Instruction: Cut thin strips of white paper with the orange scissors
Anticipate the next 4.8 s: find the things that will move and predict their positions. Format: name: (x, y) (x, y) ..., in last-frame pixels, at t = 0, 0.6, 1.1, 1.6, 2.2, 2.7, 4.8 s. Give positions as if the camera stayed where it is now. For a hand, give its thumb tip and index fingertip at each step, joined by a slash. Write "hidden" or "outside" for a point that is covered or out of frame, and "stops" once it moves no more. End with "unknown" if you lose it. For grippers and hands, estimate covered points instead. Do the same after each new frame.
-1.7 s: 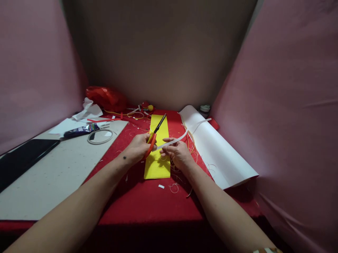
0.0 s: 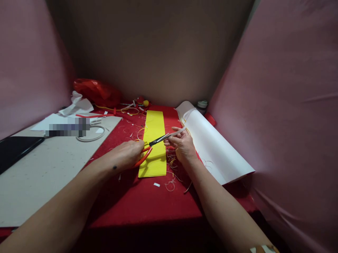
orange and yellow handled scissors: (149, 145) (150, 146) (153, 146) (147, 137) (150, 145) (149, 145) (150, 133)
left hand: (148, 152)/(142, 155) (142, 156)/(142, 160) (148, 153)/(143, 159) (145, 147)/(142, 148) (147, 153)/(142, 157) (145, 154)/(141, 157) (153, 149)/(149, 146)

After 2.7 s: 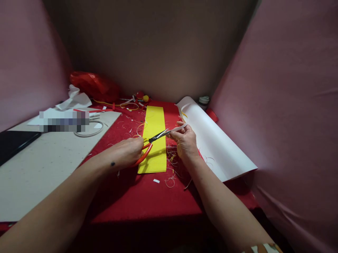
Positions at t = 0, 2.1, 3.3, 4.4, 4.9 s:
orange and yellow handled scissors: (149, 141) (150, 128) (132, 125) (155, 136) (152, 127)
long white paper strip: (185, 124) (183, 127) (177, 128) stops
left hand: (144, 150)/(141, 153) (152, 145)/(148, 141) (133, 140)/(127, 139) (150, 144)/(147, 146) (149, 139)/(145, 136)
right hand: (171, 132)/(179, 124) (173, 130)/(177, 125) (180, 128)/(184, 123) (176, 126)/(179, 127) (177, 128)/(180, 127)

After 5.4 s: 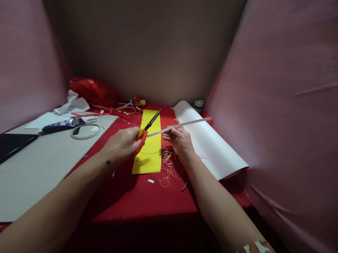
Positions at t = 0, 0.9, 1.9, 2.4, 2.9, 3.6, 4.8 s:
orange and yellow handled scissors: (145, 130) (155, 136) stops
long white paper strip: (168, 129) (169, 128) (166, 130) (163, 131) stops
left hand: (144, 138)/(140, 142) (152, 143)/(145, 144) (149, 142)/(143, 146) (150, 142)/(145, 146) (148, 143)/(144, 145) (148, 143)/(145, 144) (150, 141)/(147, 142)
right hand: (171, 127)/(170, 129) (167, 131)/(166, 129) (167, 131)/(166, 130) (173, 128)/(174, 128) (171, 128)/(173, 128) (171, 127)/(174, 128) (173, 126)/(175, 126)

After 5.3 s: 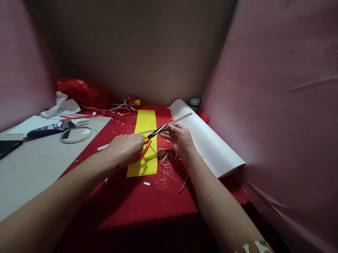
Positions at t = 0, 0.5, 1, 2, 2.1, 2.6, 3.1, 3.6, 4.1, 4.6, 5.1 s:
long white paper strip: (155, 130) (153, 131) (152, 131) (151, 132) (150, 132) (148, 130) stops

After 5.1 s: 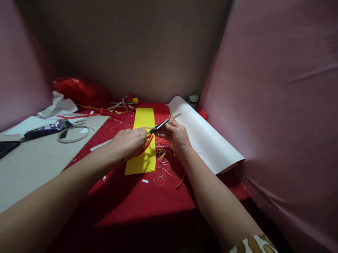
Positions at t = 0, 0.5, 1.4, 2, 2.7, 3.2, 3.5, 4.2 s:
long white paper strip: (143, 128) (141, 128) (139, 127) (138, 127) (137, 128) (137, 127) (135, 128) (134, 129)
right hand: (163, 124)/(163, 124) (168, 121)/(170, 122) (167, 123)/(170, 123) (166, 124)/(167, 125) (163, 125)/(166, 125) (168, 122)/(170, 123) (166, 123)/(168, 123) (164, 125)/(165, 125)

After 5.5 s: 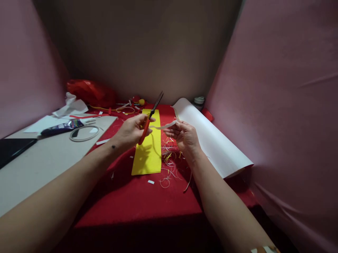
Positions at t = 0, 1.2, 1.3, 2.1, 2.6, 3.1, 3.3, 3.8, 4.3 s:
orange and yellow handled scissors: (149, 117) (145, 122) (144, 121) (115, 103) (125, 105) (112, 95) (79, 86) (143, 121) (145, 124)
long white paper strip: (144, 127) (159, 128) (160, 126) (159, 117) (150, 117) (151, 112) (176, 90) (173, 113) (188, 114)
left hand: (153, 130)/(154, 124) (150, 132)/(148, 131) (148, 131)/(146, 129) (122, 117)/(118, 114) (125, 118)/(121, 118) (112, 107)/(110, 108) (104, 98)/(101, 98) (155, 135)/(152, 137) (153, 140)/(150, 136)
right hand: (175, 123)/(175, 124) (205, 115)/(204, 116) (205, 115)/(205, 117) (205, 117)/(206, 119) (174, 120)/(170, 109) (166, 113)/(165, 116) (174, 98)/(172, 101) (177, 109)/(174, 108) (183, 118)/(182, 117)

